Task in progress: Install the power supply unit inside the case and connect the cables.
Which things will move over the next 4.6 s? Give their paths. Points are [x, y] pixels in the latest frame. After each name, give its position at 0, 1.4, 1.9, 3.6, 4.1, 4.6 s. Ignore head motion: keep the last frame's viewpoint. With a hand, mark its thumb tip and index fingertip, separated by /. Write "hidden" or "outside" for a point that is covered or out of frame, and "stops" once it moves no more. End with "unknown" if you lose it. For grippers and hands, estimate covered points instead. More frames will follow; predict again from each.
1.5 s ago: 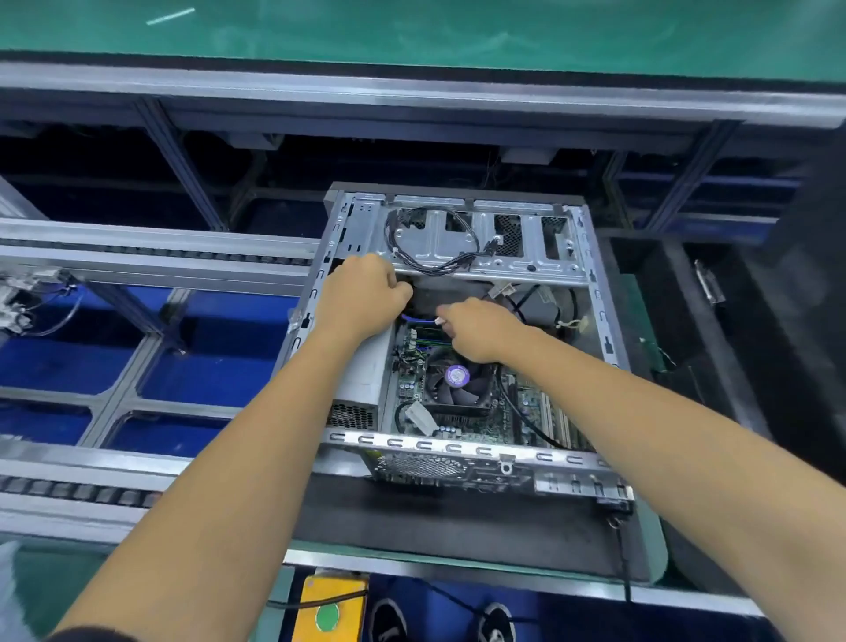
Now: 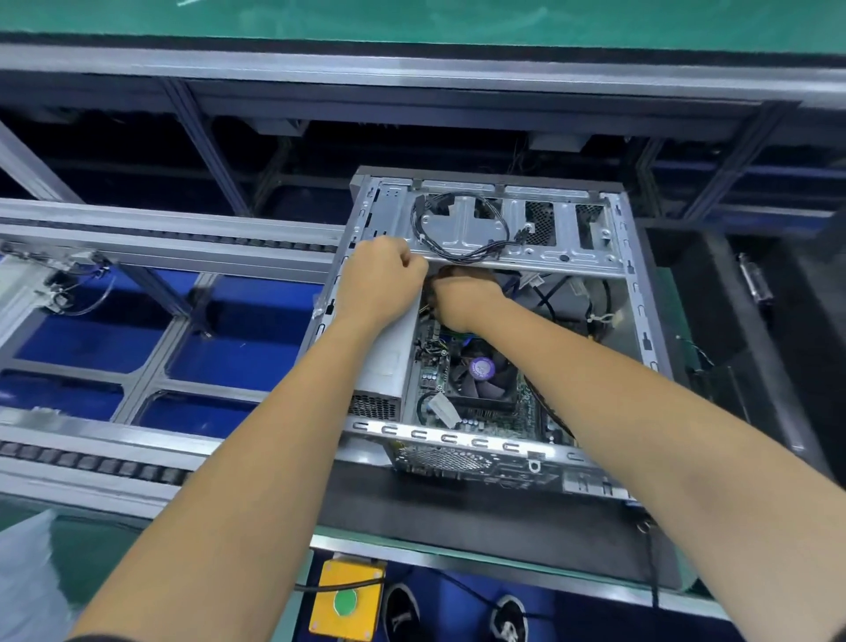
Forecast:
grey metal power supply unit: [383, 347] [377, 361] stops
left hand: [409, 256]/[398, 277] [431, 297]/[407, 307] stops
right hand: [440, 303]/[439, 303] [440, 303]/[467, 305] [459, 303]/[433, 285] unknown

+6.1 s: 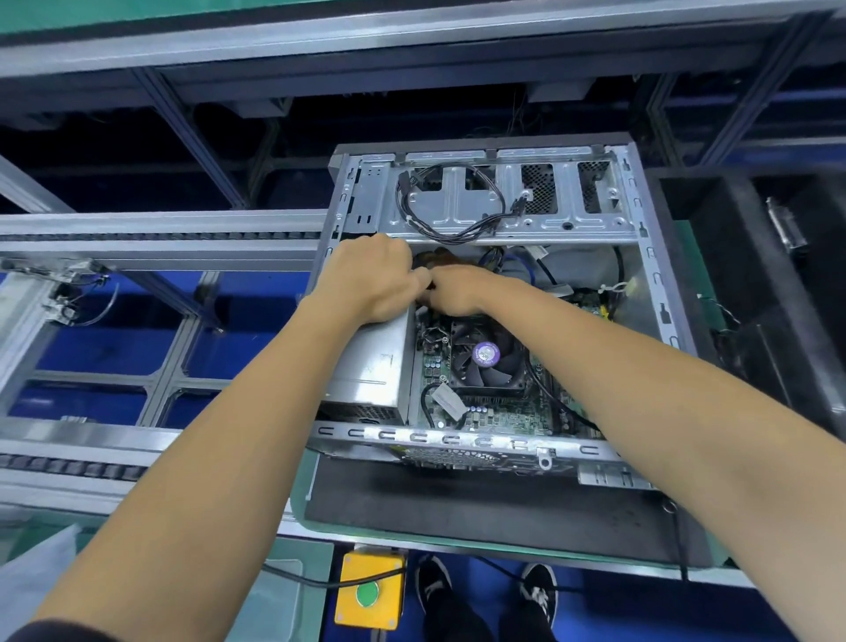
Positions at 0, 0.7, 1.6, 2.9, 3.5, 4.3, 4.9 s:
left hand: [417, 265]/[389, 281] [418, 246]/[395, 279] [419, 242]/[404, 256] [426, 267]/[396, 276] [426, 263]/[401, 279] [416, 246]/[396, 278] [418, 240]/[398, 266]
right hand: [415, 293]/[430, 293] [427, 272]/[405, 286] [419, 294]/[392, 293] [399, 336]/[389, 296] [400, 334]/[391, 303] [400, 356]/[396, 290] [395, 346]/[400, 283]

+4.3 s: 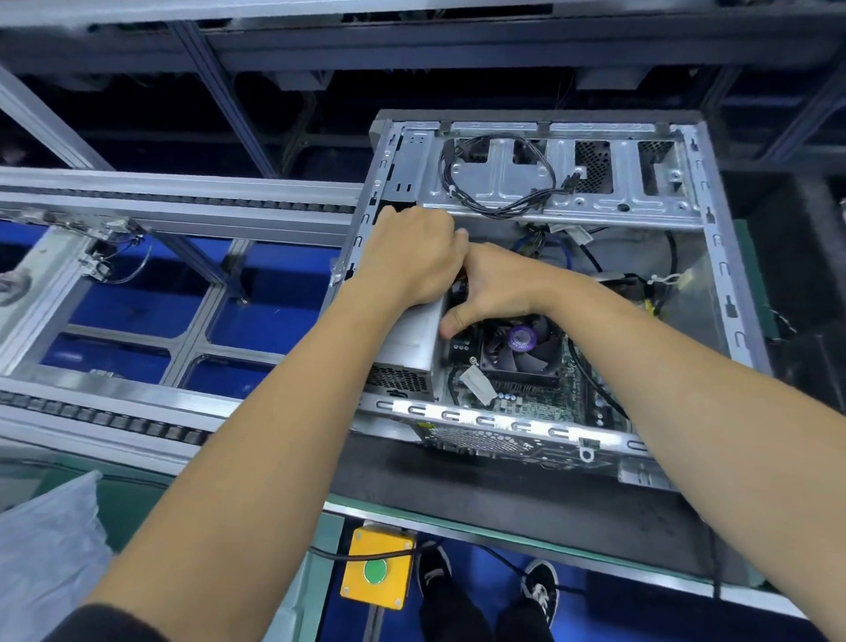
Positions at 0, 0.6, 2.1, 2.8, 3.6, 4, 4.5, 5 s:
left hand: [458, 216]/[434, 248] [461, 210]/[437, 236] [452, 289]/[445, 244] [458, 260]/[475, 230] [458, 242]/[447, 248] [456, 235]/[450, 242] [454, 227]/[452, 235] [454, 227]/[452, 233]
right hand: [432, 331]/[430, 264] [428, 318]/[436, 255] [437, 279]/[434, 289] [434, 281]/[440, 294] [438, 277]/[431, 279] [442, 263]/[434, 262] [441, 253]/[431, 256] [454, 324]/[442, 270]

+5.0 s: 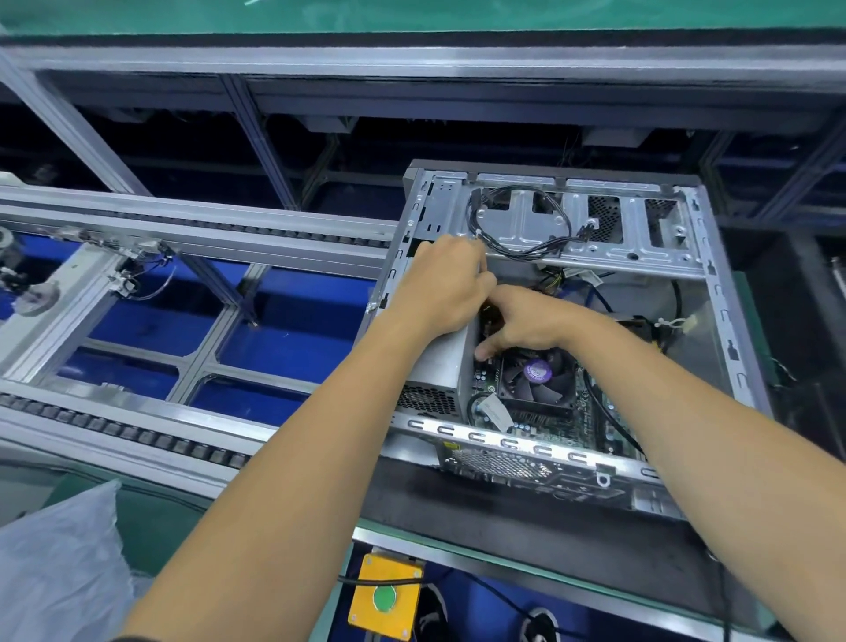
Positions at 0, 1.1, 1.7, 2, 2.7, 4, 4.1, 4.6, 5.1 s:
grey metal power supply unit: [439, 349] [427, 340] [431, 337] [432, 338] [451, 336] [439, 337] stops
left hand: [480, 266]/[477, 272] [494, 367]/[488, 261] [425, 401]/[500, 273] [420, 409]/[497, 277] [450, 393]/[511, 297] [414, 407]/[493, 308] [415, 404]/[494, 303] [420, 399]/[491, 301] [416, 400]/[486, 306]
right hand: [474, 354]/[463, 304] [469, 335]/[459, 294] [470, 348]/[467, 285] [502, 322]/[500, 296] [489, 356]/[478, 323] [473, 318]/[471, 324] [470, 321]/[465, 327] [455, 329]/[445, 325] [467, 335]/[459, 331]

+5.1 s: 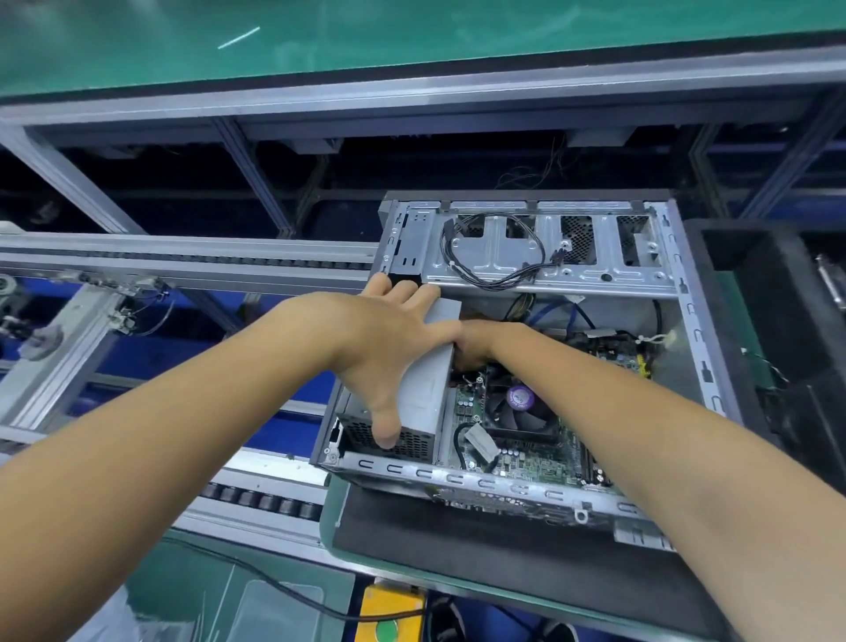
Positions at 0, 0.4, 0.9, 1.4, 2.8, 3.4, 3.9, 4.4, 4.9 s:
grey metal power supply unit: [407, 377] [407, 378] [413, 377] [417, 374] [414, 321] [394, 320] [392, 326] [394, 370] [411, 383]
left hand: [391, 447]/[460, 342] [390, 450]/[462, 344] [390, 449]/[469, 346] [388, 452]/[470, 342] [401, 352]/[470, 241] [383, 334]/[448, 239] [383, 345]/[446, 244] [385, 421]/[454, 310] [401, 448]/[466, 350]
right hand: [453, 361]/[446, 356] [458, 351]/[461, 358] [461, 318]/[463, 322] [444, 331]/[461, 348] [445, 429]/[440, 413] [415, 402]/[435, 397] [422, 356]/[424, 339] [450, 345]/[444, 305] [449, 391]/[436, 348]

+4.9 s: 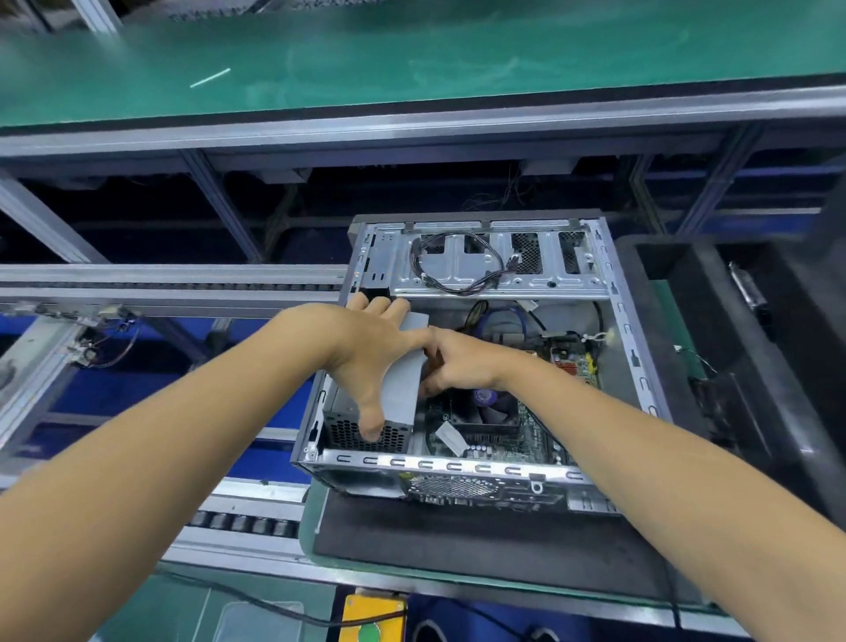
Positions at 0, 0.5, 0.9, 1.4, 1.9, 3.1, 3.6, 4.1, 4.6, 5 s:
grey metal power supply unit: [383, 381] [375, 391] [376, 381] [383, 379] [376, 382] [383, 385] [387, 382] [393, 384] [390, 383] [365, 379]
left hand: [376, 439]/[432, 350] [372, 450]/[420, 361] [379, 442]/[420, 349] [382, 436]/[422, 346] [421, 358]/[416, 300] [423, 342]/[408, 318] [413, 330]/[411, 322] [417, 319]/[420, 321] [422, 326]/[425, 323] [417, 336]/[429, 332]
right hand: [420, 392]/[406, 354] [418, 386]/[416, 371] [421, 361]/[424, 348] [422, 358]/[429, 345] [408, 358]/[401, 322] [409, 372]/[410, 341] [407, 357]/[406, 338] [404, 346]/[403, 328] [411, 353]/[400, 330] [416, 348]/[408, 350]

